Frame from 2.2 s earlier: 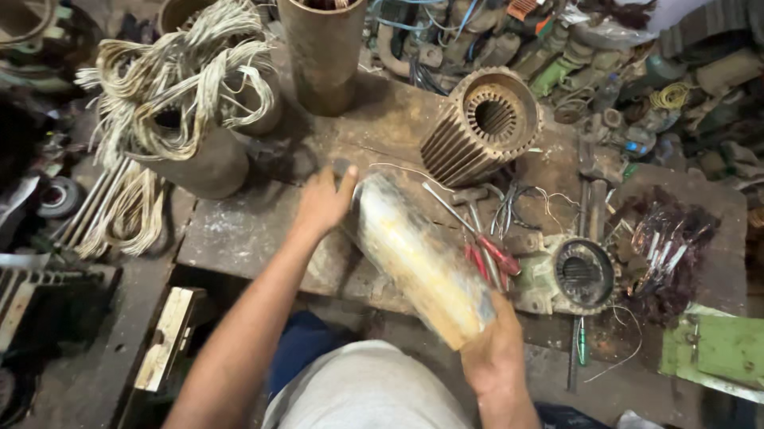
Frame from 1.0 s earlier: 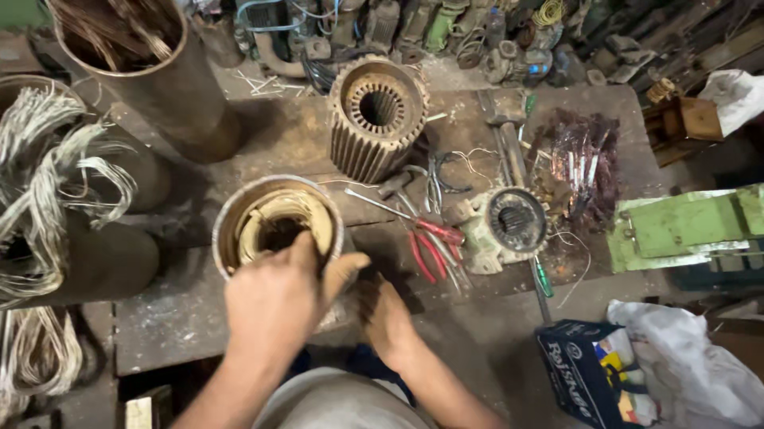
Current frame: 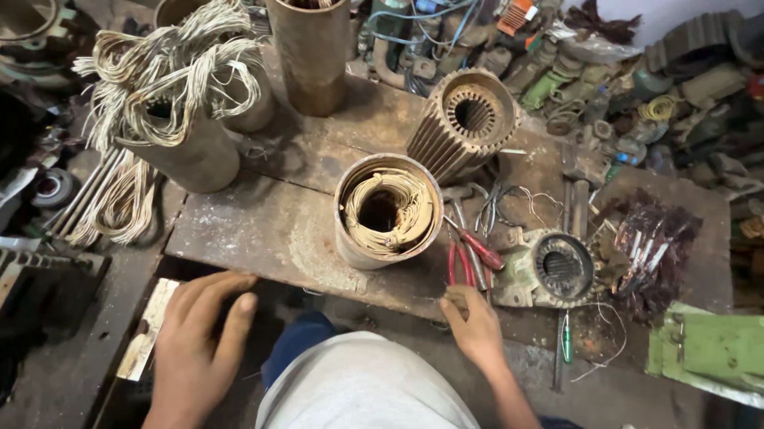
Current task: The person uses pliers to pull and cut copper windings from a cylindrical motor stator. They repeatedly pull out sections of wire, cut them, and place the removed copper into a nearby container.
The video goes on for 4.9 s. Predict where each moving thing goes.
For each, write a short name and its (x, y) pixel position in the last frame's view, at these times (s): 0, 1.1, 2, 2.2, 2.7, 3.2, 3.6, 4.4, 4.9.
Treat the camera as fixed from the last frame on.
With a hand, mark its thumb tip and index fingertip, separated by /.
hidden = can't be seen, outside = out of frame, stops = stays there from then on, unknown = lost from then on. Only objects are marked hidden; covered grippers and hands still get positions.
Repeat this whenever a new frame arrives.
cylindrical steel motor stator with cream windings: (384, 214) (384, 214) (384, 214) (384, 214) (384, 214) (384, 214) (384, 214) (351, 219) (354, 216)
small dark-handled cutting pliers: (489, 211) (489, 211) (489, 211) (489, 211) (491, 179) (563, 201) (509, 268) (416, 250) (410, 250)
left hand: (249, 297)/(245, 280) (311, 246)/(312, 220) (335, 262)/(342, 249) (341, 269)/(341, 253) (228, 379)/(213, 368) (295, 244)/(284, 222) (379, 139)/(373, 110) (374, 138)/(369, 111) (371, 131)/(367, 109)
right hand: (445, 301)/(452, 289) (419, 348)/(435, 335) (477, 286)/(485, 271) (478, 208)/(480, 206) (491, 182)/(511, 177) (570, 206)/(555, 215) (495, 282)/(485, 283) (444, 291)/(430, 235) (413, 283)/(415, 235)

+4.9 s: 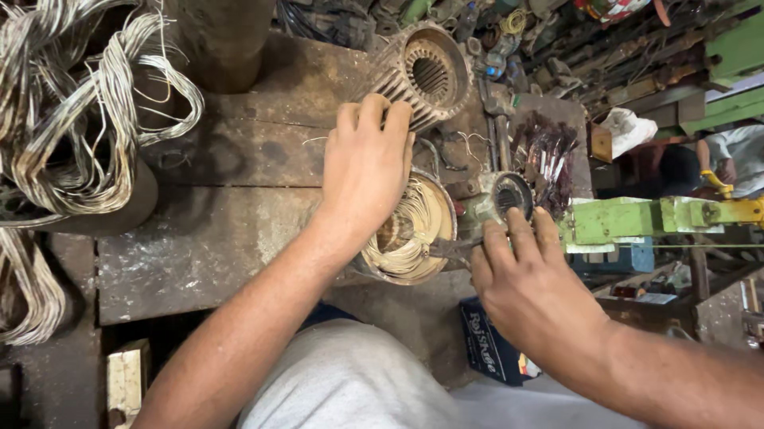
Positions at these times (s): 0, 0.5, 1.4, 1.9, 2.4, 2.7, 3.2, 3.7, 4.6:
small dark-handled cutting pliers: (462, 250) (460, 251) (458, 245) (489, 263) (515, 252) (510, 236) (484, 200) (448, 189) (470, 215)
cream strip of binding tape: hidden hidden (432, 234) (402, 241) (416, 236) (424, 232) (428, 249) (434, 258) (453, 293)
left hand: (408, 138)/(403, 114) (437, 159)/(437, 137) (462, 222)/(449, 202) (462, 206)/(427, 214) (475, 216)/(448, 194) (457, 233)/(427, 232) (450, 263)/(430, 268) (457, 266)/(441, 255) (471, 307)/(452, 292)
right hand: (498, 289)/(480, 241) (481, 287)/(481, 249) (479, 267)/(487, 256) (493, 289)/(494, 293) (516, 265)/(493, 250) (510, 248)/(495, 233) (512, 217)/(498, 192) (490, 202)/(463, 172) (499, 206)/(487, 176)

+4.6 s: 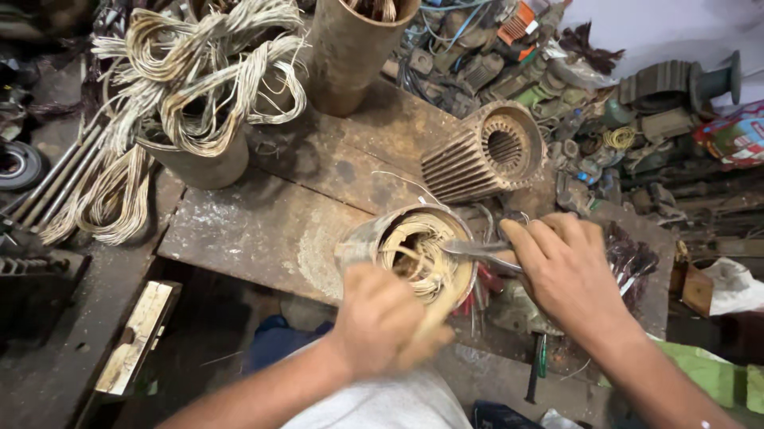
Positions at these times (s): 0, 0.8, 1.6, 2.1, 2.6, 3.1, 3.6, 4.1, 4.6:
cylindrical steel motor stator with cream windings: (408, 257) (415, 261) (418, 274) (418, 274) (415, 265) (408, 247) stops
small dark-handled cutting pliers: (483, 253) (476, 287) (497, 281) (431, 248) (437, 258) (425, 244) (471, 242) (466, 347) (487, 298)
cream strip of binding tape: (437, 307) (424, 288) (360, 235) (379, 264) (396, 282) (402, 277) (381, 241) (419, 124) hidden
left hand: (449, 325)/(435, 303) (442, 304)/(417, 290) (370, 236)/(368, 243) (413, 281)/(380, 282) (421, 299)/(405, 273) (421, 305)/(388, 287) (390, 266)/(379, 249) (437, 150)/(411, 123) (452, 194)/(447, 171)
right hand: (515, 254)/(510, 221) (533, 304)/(505, 244) (496, 291)/(508, 274) (474, 253)/(453, 198) (465, 268)/(444, 221) (449, 259)/(449, 224) (487, 246)/(509, 247) (460, 358)/(460, 364) (503, 342)/(510, 309)

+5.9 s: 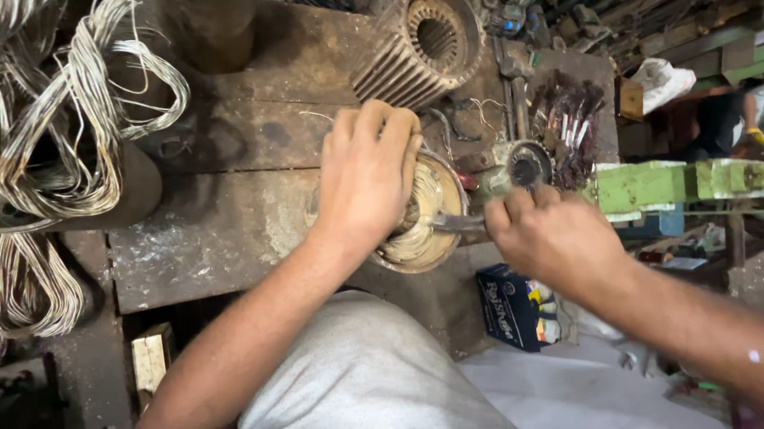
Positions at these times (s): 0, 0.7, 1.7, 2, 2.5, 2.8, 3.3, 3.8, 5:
cylindrical steel motor stator with cream windings: (400, 214) (406, 214) (408, 228) (407, 218) (378, 224) (372, 208) (390, 211) (396, 229) (395, 227)
small dark-handled cutting pliers: (466, 224) (478, 239) (534, 216) (480, 253) (432, 242) (413, 208) stops
red-handled screwdriver: (463, 180) (463, 180) (463, 180) (463, 180) (463, 180) (472, 185) (464, 193) (584, 284) (535, 279)
left hand: (415, 143)/(409, 129) (420, 147)/(413, 135) (434, 165)/(426, 143) (453, 253)/(463, 231) (440, 247)/(409, 206) (426, 249)/(403, 227) (437, 248)/(419, 236) (424, 156)/(391, 138) (409, 153)/(385, 149)
right hand: (505, 229)/(509, 213) (532, 271)/(515, 237) (519, 225)/(503, 238) (472, 265)/(468, 272) (433, 254)/(436, 232) (437, 215)/(447, 194) (465, 204)/(450, 197) (621, 283)/(592, 257) (577, 300)/(545, 260)

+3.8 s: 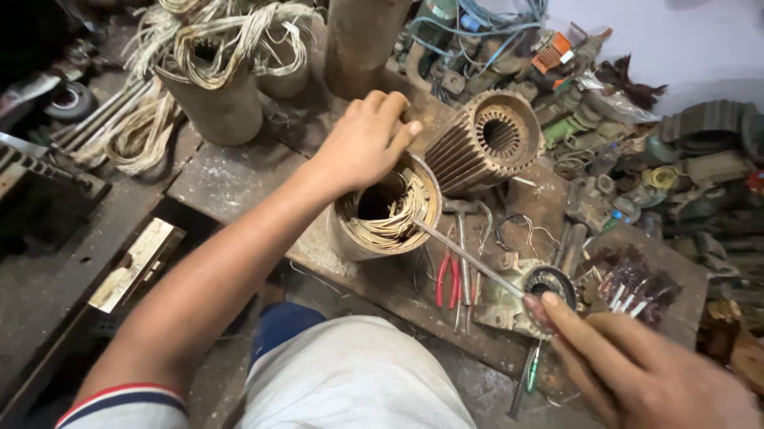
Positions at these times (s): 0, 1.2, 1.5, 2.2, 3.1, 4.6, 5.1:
cylindrical steel motor stator with cream windings: (382, 210) (386, 213) (392, 213) (388, 220) (343, 187) (370, 209) (375, 191)
red-handled screwdriver: (495, 279) (464, 277) (450, 271) (459, 279) (492, 290) (425, 255) (425, 255)
left hand: (417, 127)/(403, 109) (408, 119)/(396, 119) (406, 115)/(389, 125) (402, 99)/(387, 120) (431, 162)/(390, 117) (439, 139)/(411, 151) (372, 167)/(361, 155)
right hand: (572, 368)/(542, 307) (517, 369)/(499, 304) (476, 337)/(472, 269) (476, 339)/(488, 318) (483, 345)/(499, 325) (489, 386)/(486, 373) (510, 343)/(514, 325)

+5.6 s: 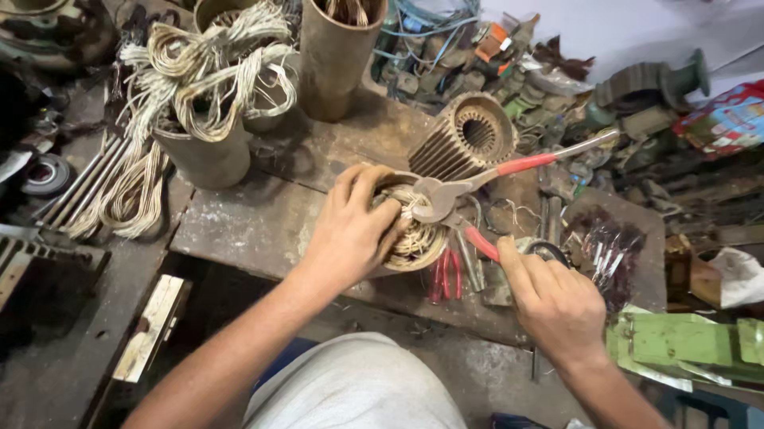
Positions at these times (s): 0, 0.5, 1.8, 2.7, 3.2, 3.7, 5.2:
cylindrical steel motor stator with cream windings: (400, 224) (412, 227) (406, 244) (406, 244) (406, 244) (406, 244) (399, 227)
red-handled screwdriver: (438, 274) (438, 274) hidden hidden hidden hidden (451, 246)
large cable cutter with long red handles: (475, 205) (437, 190) (451, 240) (457, 257) (448, 249) (446, 255) hidden
left hand: (403, 223)/(393, 207) (395, 219)/(387, 206) (446, 361)/(480, 336) (462, 304)/(480, 286) (481, 284)/(487, 251) (478, 291)/(479, 289) (439, 259)/(423, 207)
right hand: (523, 267)/(506, 234) (534, 258)/(493, 211) (518, 247)/(542, 235) (492, 292)/(510, 315) (462, 321)/(452, 344) (436, 345)/(453, 355) (459, 260)/(463, 262)

